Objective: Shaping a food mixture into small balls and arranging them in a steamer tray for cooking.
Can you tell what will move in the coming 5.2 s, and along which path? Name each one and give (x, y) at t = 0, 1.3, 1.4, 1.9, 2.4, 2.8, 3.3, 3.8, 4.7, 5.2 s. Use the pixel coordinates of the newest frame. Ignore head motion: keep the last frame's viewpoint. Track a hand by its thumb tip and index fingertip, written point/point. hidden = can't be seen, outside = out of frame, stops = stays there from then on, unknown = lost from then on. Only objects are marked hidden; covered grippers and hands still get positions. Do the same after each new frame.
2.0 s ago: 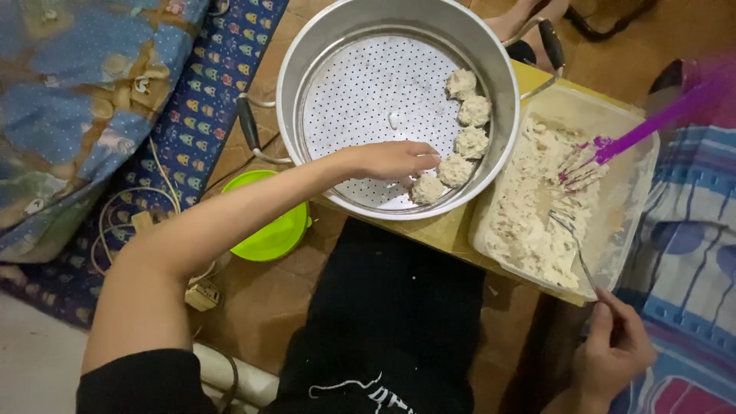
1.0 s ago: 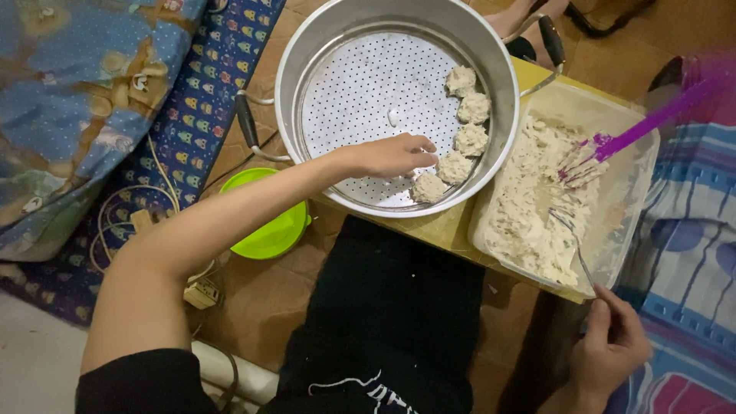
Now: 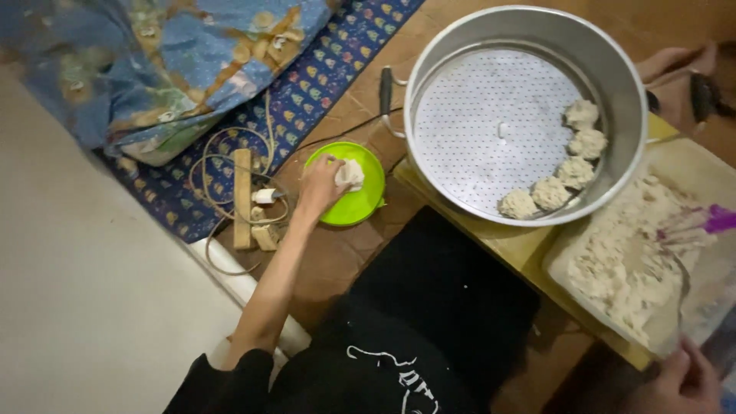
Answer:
metal fork: (683, 301) (728, 325) (724, 327) (700, 318) (671, 277) (681, 248) outside (713, 266) outside (643, 280)
square white dumpling wrapper: (348, 174) (321, 167) (318, 166) (328, 165) (346, 181) (484, 251) (548, 282) (569, 266) (581, 255) (602, 237)
left hand: (349, 184)/(342, 165) (309, 158)/(317, 159) (308, 160)/(315, 156) (317, 154)/(342, 148) (343, 174)/(352, 146) (496, 237)/(514, 220) (567, 269)/(584, 259) (589, 251)/(604, 249) (598, 238)/(621, 225) (610, 199)/(647, 198)
right hand: (682, 353)/(687, 344) (730, 381)/(734, 368) (728, 383)/(735, 370) (707, 367)/(712, 349) (691, 315)/(702, 309) (704, 275)/(709, 277) outside outside outside (657, 318)/(665, 313)

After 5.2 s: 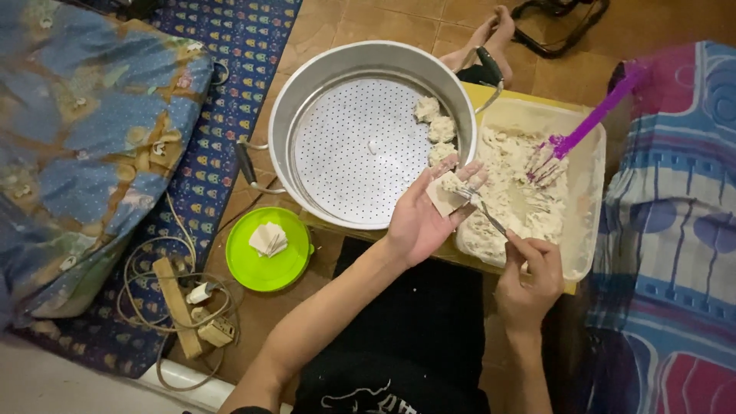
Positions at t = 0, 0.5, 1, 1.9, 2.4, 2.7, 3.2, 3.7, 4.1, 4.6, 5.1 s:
metal fork: (485, 214) (478, 221) (485, 217) (474, 216) (504, 219) (525, 213) (554, 166) (534, 175) (558, 180) (471, 221) (489, 223)
square white dumpling wrapper: (447, 194) (435, 189) (435, 189) (435, 179) (455, 194) (427, 192) (419, 192) (431, 189) (434, 191) (442, 193) (427, 189)
left hand: (426, 164)/(455, 152) (426, 180)/(435, 157) (433, 190)/(430, 151) (429, 184)/(431, 151) (447, 190)/(465, 165) (425, 184)/(430, 162) (417, 185)/(420, 160) (428, 190)/(426, 154) (427, 193)/(436, 158) (426, 184)/(442, 157) (423, 186)/(428, 155)
right hand: (509, 238)/(507, 231) (501, 245)/(499, 237) (514, 247)/(516, 238) (505, 251)/(504, 238) (547, 244)/(546, 229) (561, 233)/(555, 224) (574, 176)/(576, 177) (555, 183)/(555, 184) (584, 200)/(588, 192) (508, 241)/(503, 233) (522, 250)/(522, 244)

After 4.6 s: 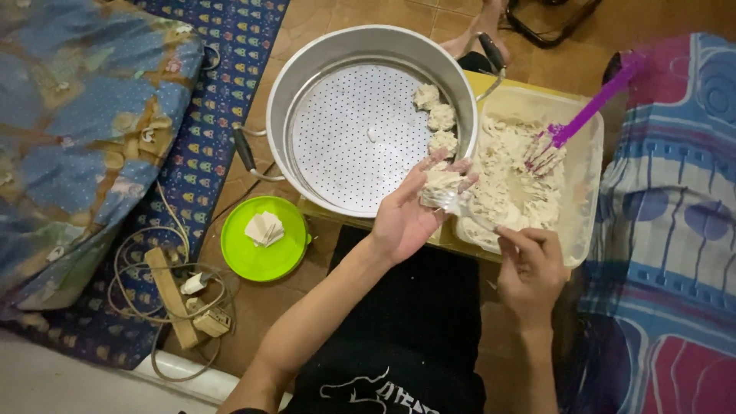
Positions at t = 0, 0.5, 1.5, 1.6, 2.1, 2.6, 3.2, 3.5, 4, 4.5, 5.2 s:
metal fork: (469, 214) (487, 216) (474, 218) (475, 219) (491, 226) (503, 225) (533, 212) (544, 190) (518, 180) (532, 189) (471, 221)
square white dumpling wrapper: (442, 185) (426, 181) (433, 187) (432, 186) (442, 204) (445, 205) (435, 198) stops
left hand: (426, 175)/(442, 149) (423, 178)/(428, 147) (425, 196)/(424, 149) (426, 195)/(424, 151) (424, 184)/(445, 167) (437, 206)/(449, 168) (429, 201)/(437, 168) (425, 196)/(438, 168) (426, 199)/(436, 159) (421, 188)/(438, 158) (430, 186)/(440, 154)
right hand: (506, 233)/(501, 226) (520, 243)/(520, 236) (511, 248)/(512, 236) (515, 249)/(515, 237) (521, 246)/(522, 238) (539, 244)/(538, 234) (557, 242)/(560, 233) (573, 215)/(574, 205) (546, 194)/(543, 187) (564, 208)/(564, 199) (501, 244)/(497, 238)

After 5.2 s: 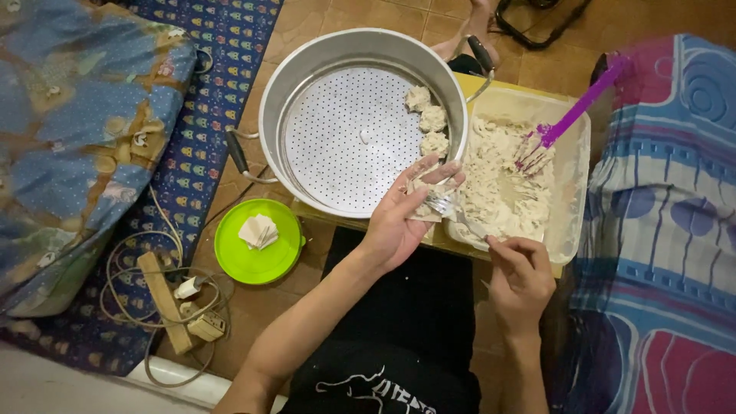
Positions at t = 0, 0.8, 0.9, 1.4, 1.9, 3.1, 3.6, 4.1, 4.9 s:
metal fork: (465, 221) (465, 219) (468, 219) (471, 221) (466, 222) (491, 224) (495, 219) (513, 202) (613, 213)
square white dumpling wrapper: (427, 201) (422, 196) (422, 196) (421, 195) (422, 195) (435, 193) (434, 196) (460, 185) hidden
left hand: (423, 186)/(433, 155) (414, 185)/(425, 153) (412, 185)/(425, 152) (409, 187)/(423, 150) (411, 194)/(425, 150) (407, 208)/(425, 151) (411, 185)/(438, 154) (414, 184)/(424, 152) (496, 199)/(511, 182)
right hand: (494, 243)/(490, 237) (496, 251)/(497, 238) (502, 251)/(504, 239) (505, 254)/(507, 243) (501, 252)/(501, 241) (530, 252)/(531, 243) (534, 243)/(533, 233) (543, 233)/(545, 219) (629, 245)/(633, 233)

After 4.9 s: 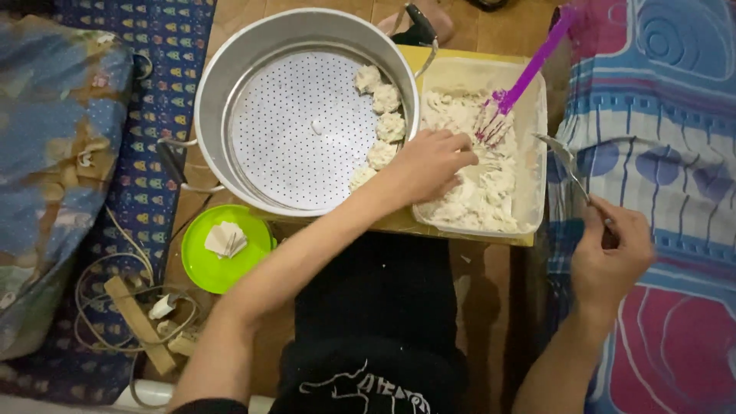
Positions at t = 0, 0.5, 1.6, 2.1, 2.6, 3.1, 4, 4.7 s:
metal fork: (573, 177) (572, 184) (506, 186) (449, 199) (491, 154) (476, 155) (447, 190) (446, 204)
square white dumpling wrapper: hidden hidden (446, 161) (399, 174) (371, 173) (386, 179) (395, 182) (383, 177)
left hand: (455, 177)/(468, 158) (446, 155)/(453, 155) (430, 154)/(456, 126) (380, 149)/(406, 132) (354, 153)/(375, 134) (373, 159)/(392, 142) (362, 157)/(399, 140) (373, 167)/(382, 137)
right hand: (591, 209)/(594, 196) (589, 216)/(593, 202) (534, 218)/(537, 205) (489, 212)/(482, 204) (518, 162)/(517, 162) (500, 160)/(504, 161) (482, 215)/(476, 209) (482, 233)/(483, 226)

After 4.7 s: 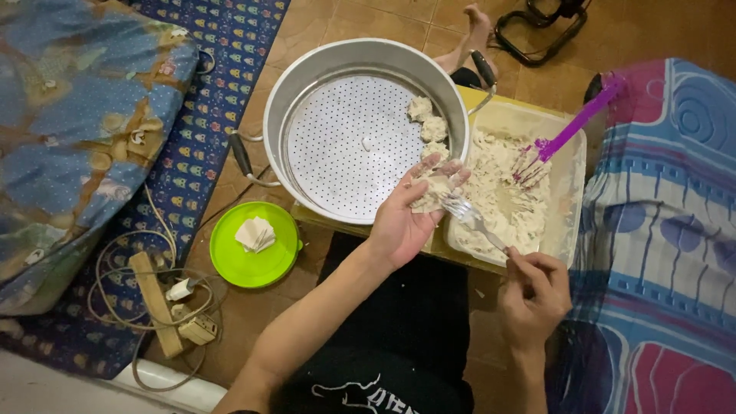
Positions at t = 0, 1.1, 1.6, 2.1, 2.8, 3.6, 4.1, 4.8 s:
metal fork: (481, 227) (500, 201) (490, 219) (480, 226) (542, 209) (522, 196) (528, 205) (478, 225)
square white dumpling wrapper: (430, 192) (446, 213) (444, 214) (434, 195) (418, 192) (426, 212) stops
left hand: (423, 181)/(435, 155) (420, 174)/(461, 155) (418, 173)/(456, 155) (406, 170)/(437, 146) (405, 170)/(428, 154) (417, 189)/(443, 179) (413, 182)/(450, 171) (426, 189)/(446, 170)
right hand: (512, 258)/(515, 251) (543, 233)/(542, 214) (537, 242)/(535, 226) (522, 253)/(520, 240) (570, 243)/(571, 231) (546, 205)/(551, 200) (550, 227)/(554, 221) (510, 249)/(508, 246)

